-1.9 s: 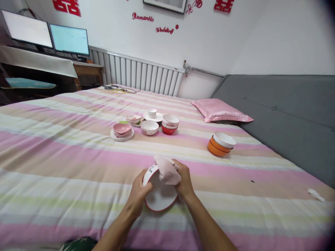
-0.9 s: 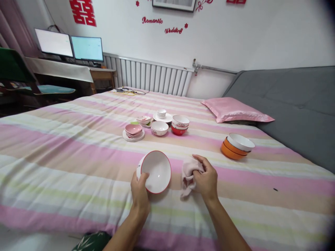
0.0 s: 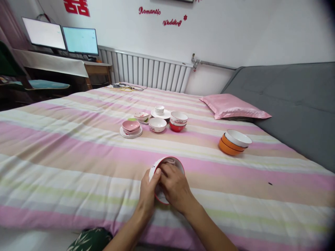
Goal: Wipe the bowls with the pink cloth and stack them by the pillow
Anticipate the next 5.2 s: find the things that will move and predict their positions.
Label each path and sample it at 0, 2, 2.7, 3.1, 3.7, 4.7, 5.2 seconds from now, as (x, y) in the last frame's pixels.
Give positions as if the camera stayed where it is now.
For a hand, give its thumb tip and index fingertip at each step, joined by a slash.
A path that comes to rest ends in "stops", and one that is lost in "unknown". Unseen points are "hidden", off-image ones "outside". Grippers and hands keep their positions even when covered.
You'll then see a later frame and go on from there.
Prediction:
white bowl with red rim: (165, 178) (157, 176) (159, 174) (173, 186) (182, 170) (160, 172) (168, 178)
pink cloth: (169, 164) (156, 176) (159, 174) (181, 164) hidden (154, 177) (176, 156)
left hand: (159, 169)/(162, 166) (159, 175)/(155, 162) (158, 174)/(156, 159) (178, 206)/(173, 173) (157, 167)/(164, 159) (155, 171)/(156, 178) (154, 165)/(163, 180)
right hand: (160, 178)/(152, 173) (150, 196)/(146, 182) (159, 190)/(153, 181) (179, 161)/(176, 157) (200, 156)/(187, 153) (153, 195)/(150, 188) (177, 156)/(173, 151)

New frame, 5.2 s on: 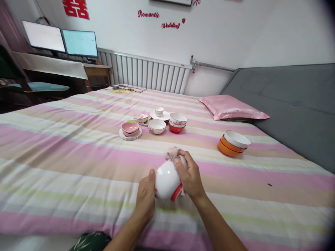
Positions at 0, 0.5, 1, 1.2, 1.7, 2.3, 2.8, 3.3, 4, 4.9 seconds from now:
white bowl with red rim: (168, 181) (154, 168) (168, 176) (175, 176) (170, 166) (171, 165) (161, 172) (157, 171) (163, 178) (164, 180)
pink cloth: (176, 158) (161, 172) (174, 161) (184, 161) (183, 190) (183, 185) (178, 191) (185, 167) (167, 177) (161, 198)
left hand: (154, 168)/(162, 183) (148, 162)/(157, 158) (176, 190)/(177, 197) (179, 202)/(176, 206) (170, 187)/(174, 187) (167, 183)/(174, 179) (152, 168)/(155, 165) (150, 166)/(152, 162) (159, 171)/(162, 167) (162, 178)/(161, 170)
right hand: (176, 159)/(173, 153) (158, 186)/(153, 175) (173, 165)/(169, 158) (185, 154)/(181, 151) (175, 170)/(175, 174) (179, 174)/(181, 170) (171, 173)/(172, 175) (186, 164)/(191, 167) (177, 176)/(172, 175) (168, 199)/(154, 194)

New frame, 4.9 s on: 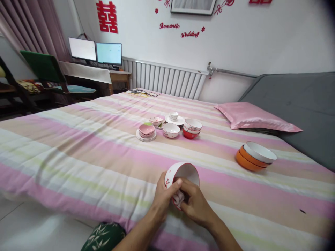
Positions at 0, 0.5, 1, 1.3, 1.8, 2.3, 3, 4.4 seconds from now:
right hand: (184, 201)/(171, 194) (183, 183)/(177, 178) (184, 189)/(174, 179) (184, 190)/(173, 181) stops

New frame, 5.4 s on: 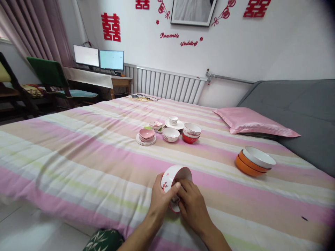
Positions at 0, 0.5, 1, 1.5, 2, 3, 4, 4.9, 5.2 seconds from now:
white bowl with red rim: (176, 186) (176, 185) (176, 184) (176, 183) (177, 188) (167, 175) (174, 179) (172, 179) (173, 188)
pink cloth: (176, 200) (175, 201) (174, 202) (174, 201) (185, 181) (195, 186) (199, 141) (173, 177) (177, 196)
right hand: (182, 198)/(172, 188) (180, 198)/(170, 186) (179, 199)/(168, 187) (179, 201)/(168, 193) (185, 186)/(186, 173) (197, 186)/(193, 182) (218, 118)/(211, 122) (193, 192)/(182, 182) (174, 178)/(161, 156)

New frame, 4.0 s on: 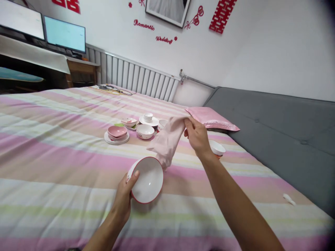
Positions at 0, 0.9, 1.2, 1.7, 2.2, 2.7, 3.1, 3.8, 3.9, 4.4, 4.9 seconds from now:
white bowl with red rim: (146, 180) (143, 181) (144, 190) (136, 181) (120, 173) (149, 174) (154, 194) (140, 180) (138, 180) (148, 182) (135, 179)
pink cloth: (169, 139) (144, 179) (148, 197) (139, 181) (125, 182) (154, 177) (159, 193) (141, 187) (137, 188) (157, 181) (142, 178)
left hand: (140, 169)/(141, 165) (133, 170)/(137, 164) (142, 176)/(144, 167) (129, 179)/(131, 164) (112, 180)/(108, 167) (141, 181)/(138, 159) (145, 190)/(148, 172) (130, 186)/(131, 170) (129, 188)/(126, 171) (133, 174)/(142, 162) (123, 182)/(128, 169)
right hand: (184, 118)/(179, 122) (163, 190)/(152, 182) (145, 179)/(131, 158) (146, 165)/(133, 163) (127, 165)/(127, 164) (159, 163)/(156, 152) (160, 178)/(141, 173) (148, 170)/(146, 169) (143, 171)/(140, 171) (155, 167)/(146, 158) (146, 162)/(135, 157)

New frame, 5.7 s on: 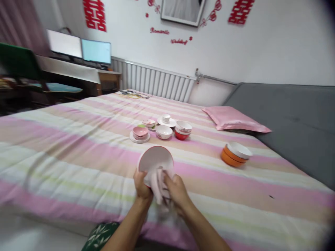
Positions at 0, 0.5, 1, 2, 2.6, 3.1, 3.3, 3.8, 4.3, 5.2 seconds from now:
white bowl with red rim: (155, 167) (162, 174) (169, 180) (175, 174) (174, 173) (185, 179) (184, 176) (176, 176) (173, 171) (159, 166)
pink cloth: (161, 188) (191, 169) (179, 172) (178, 167) (173, 172) (178, 170) (175, 183) (175, 175) (177, 173) (180, 171)
left hand: (146, 170)/(148, 168) (153, 168)/(154, 166) (163, 171)/(166, 169) (167, 164)/(171, 165) (165, 164)/(171, 163) (176, 172)/(179, 167) (172, 170)/(177, 170) (171, 168)/(172, 166) (178, 178)/(167, 161) (151, 169)/(148, 160)
right hand: (162, 171)/(160, 175) (190, 166)/(192, 161) (170, 178)/(175, 164) (174, 178)/(167, 179) (175, 180)/(173, 166) (179, 176)/(178, 166) (175, 180)/(170, 179) (177, 173)/(171, 169) (172, 179)/(164, 178) (176, 173)/(177, 163)

